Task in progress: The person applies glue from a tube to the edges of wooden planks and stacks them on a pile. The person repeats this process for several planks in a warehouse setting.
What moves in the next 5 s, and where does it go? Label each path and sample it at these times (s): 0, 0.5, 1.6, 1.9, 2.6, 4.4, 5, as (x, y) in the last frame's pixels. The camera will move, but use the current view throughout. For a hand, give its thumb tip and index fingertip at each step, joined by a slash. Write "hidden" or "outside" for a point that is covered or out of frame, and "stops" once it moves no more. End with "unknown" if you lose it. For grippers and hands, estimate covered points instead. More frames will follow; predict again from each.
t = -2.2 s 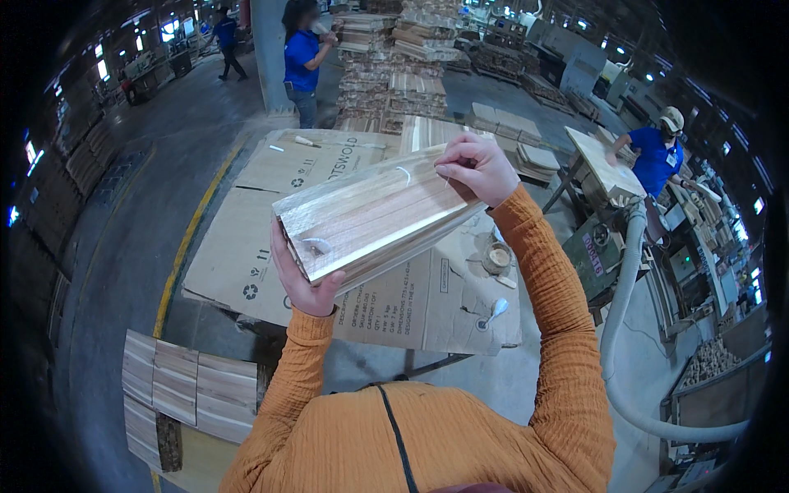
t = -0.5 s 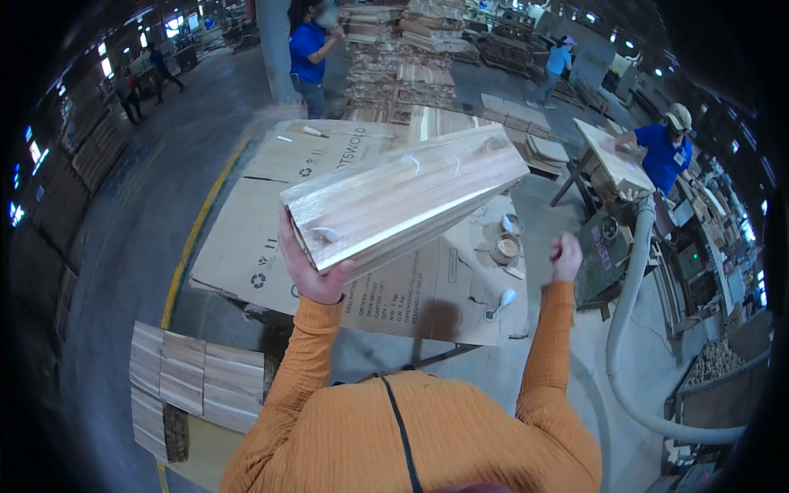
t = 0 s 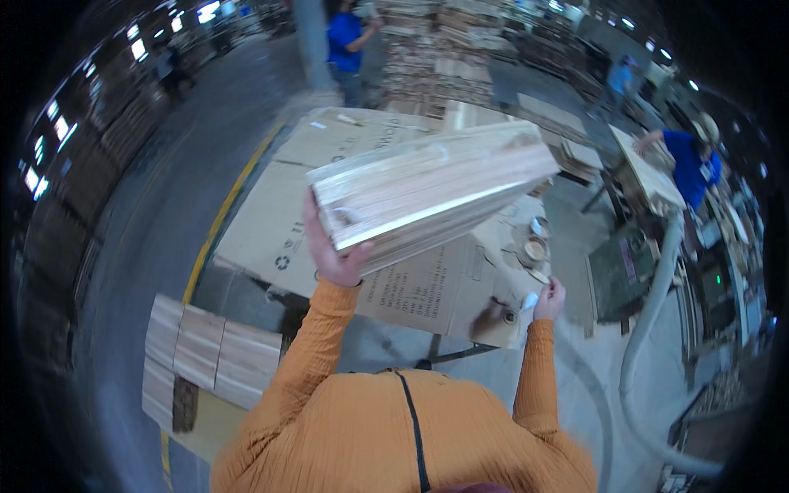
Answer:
small white glue bottle: (528, 302) (528, 302) (528, 302) (528, 302) (550, 284) (505, 133) (505, 133)
left hand: (371, 242)/(311, 191) (368, 236)/(310, 186) (358, 232)/(305, 183) (350, 234)/(299, 182) (356, 230)/(300, 182) unknown
right hand: (548, 281)/(550, 275) (483, 166)/(498, 134) (560, 218)/(556, 206) (543, 296)/(541, 288) (549, 286)/(548, 277) (518, 120)/(514, 126) (519, 118)/(515, 126)

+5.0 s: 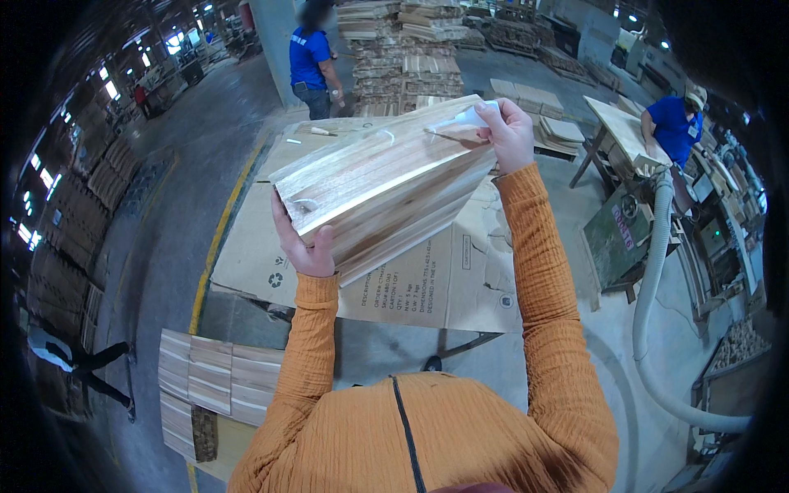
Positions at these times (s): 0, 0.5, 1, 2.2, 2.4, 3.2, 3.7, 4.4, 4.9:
bundle of wooden planks: (386, 191) (385, 198) (385, 197) (385, 197) (385, 197) (386, 195) (383, 187) (377, 181) (390, 176)
small white glue bottle: (469, 120) (432, 117) (438, 120) (441, 129) (441, 128) (437, 127) (529, 150) (529, 277) (525, 275)
right hand: (480, 103)/(478, 111) (440, 111)/(438, 113) (447, 113)/(445, 115) (448, 120)/(447, 122) (447, 120)/(446, 121) (445, 120)/(445, 121) (539, 160)/(532, 149) (525, 282)/(529, 281) (543, 274)/(544, 268)

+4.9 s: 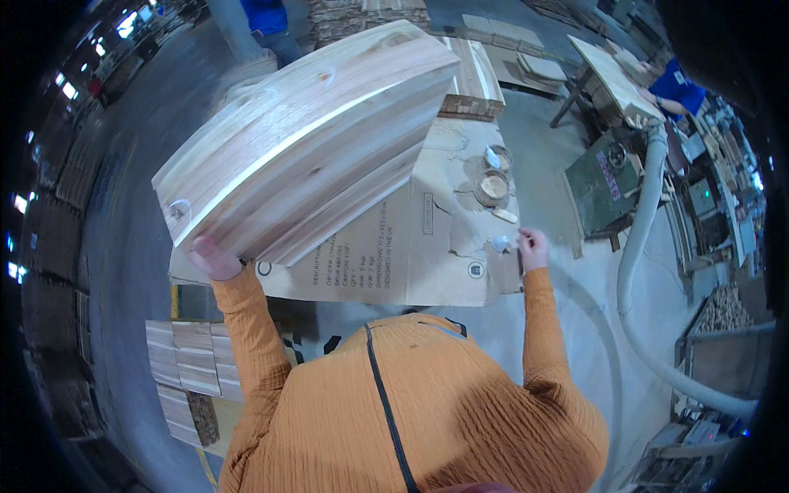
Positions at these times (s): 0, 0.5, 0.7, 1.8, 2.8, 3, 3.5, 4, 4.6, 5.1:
bundle of wooden planks: (314, 145) (294, 159) (282, 157) (260, 175) (267, 171) (269, 171) (270, 173) stops
left hand: (196, 244)/(183, 203) (215, 229)/(180, 190) (213, 231)/(174, 192) (226, 186)/(177, 168) (223, 184)/(177, 165) (220, 184)/(175, 166) stops
right hand: (519, 234)/(519, 228) (502, 189)/(506, 182) (500, 186)/(503, 182) (199, 154)/(204, 150) (209, 190)/(187, 167) (207, 205)/(184, 171) (205, 203)/(188, 170) (206, 203)/(188, 163) (202, 205)/(183, 164) (202, 206)/(187, 156)

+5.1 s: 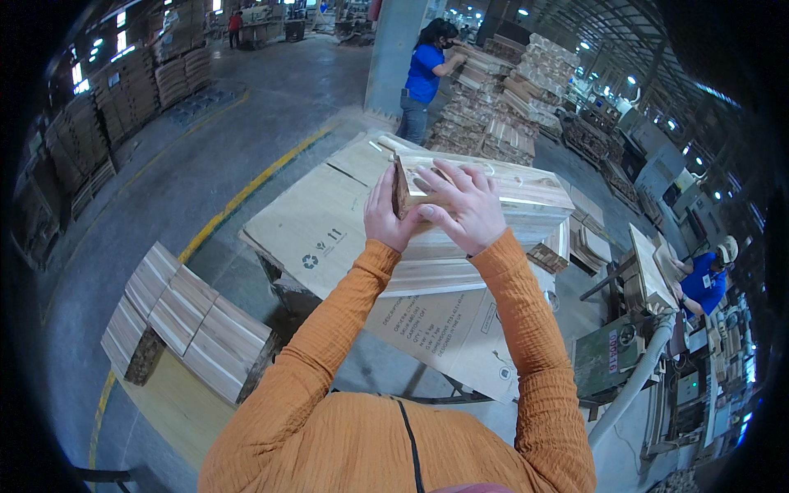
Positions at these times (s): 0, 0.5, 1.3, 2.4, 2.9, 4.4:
small white glue bottle: hidden hidden (534, 351) (470, 154) stops
right hand: (427, 210)/(432, 171) (503, 271)/(505, 268) (531, 341)/(536, 340) (482, 139)/(476, 147) (475, 142)/(472, 150) (472, 140)/(467, 151)

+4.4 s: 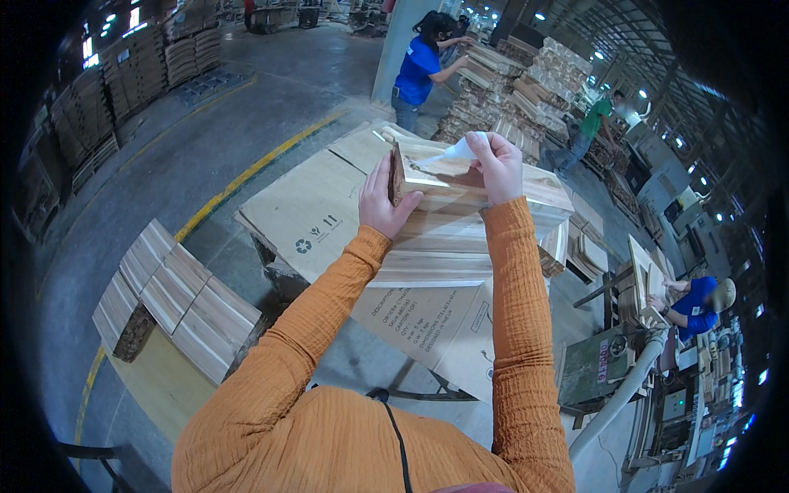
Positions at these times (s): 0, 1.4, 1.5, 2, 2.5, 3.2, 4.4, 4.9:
bundle of wooden planks: (462, 214) (461, 219) (461, 215) (462, 217) (464, 220) (469, 223) (478, 232) (465, 228)
small white glue bottle: (465, 148) (466, 156) (465, 151) (463, 149) (493, 137) (548, 349) hidden hidden
right hand: (473, 133)/(467, 144) (475, 138)/(470, 150) (475, 135)/(470, 147) (472, 133)/(467, 145) (508, 127)/(498, 132) (543, 351)/(545, 350) (511, 321)/(501, 318) (556, 280)/(552, 256)

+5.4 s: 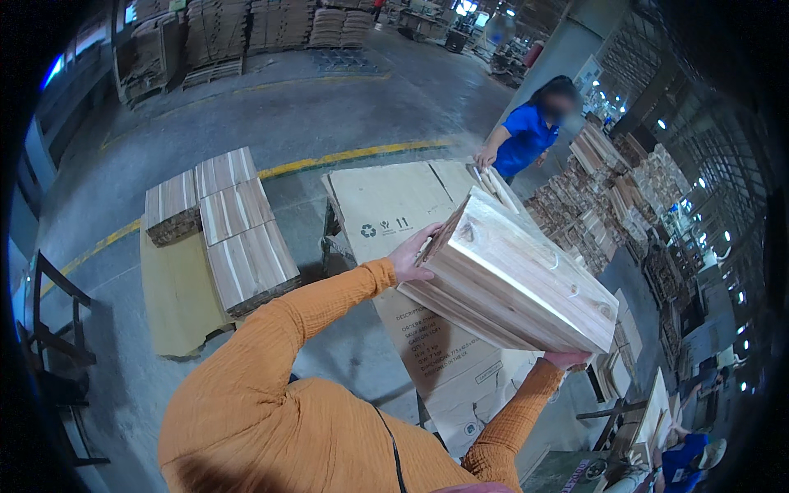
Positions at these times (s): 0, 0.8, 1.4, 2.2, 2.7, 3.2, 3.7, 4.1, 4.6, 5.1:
bundle of wooden planks: (512, 277) (240, 206) (237, 264) (264, 266) (264, 270) (265, 272) (236, 208) (224, 179) stops
left hand: (436, 277)/(441, 224) (187, 189)/(193, 191) (227, 219)/(226, 230) (264, 234)/(259, 237) (214, 256)/(209, 263) (220, 255)/(218, 261) (196, 196)/(199, 202) (196, 149)/(195, 155) (200, 152)/(195, 154) (199, 177)/(189, 176)
right hand: (598, 352)/(598, 323) (334, 199)/(325, 195) (309, 270)/(298, 274) (316, 283)/(311, 295) (328, 282)/(321, 295) (328, 281)/(323, 293) (290, 213)/(283, 219) (272, 169)/(268, 176) (268, 164)/(261, 169) (271, 171)/(264, 177)

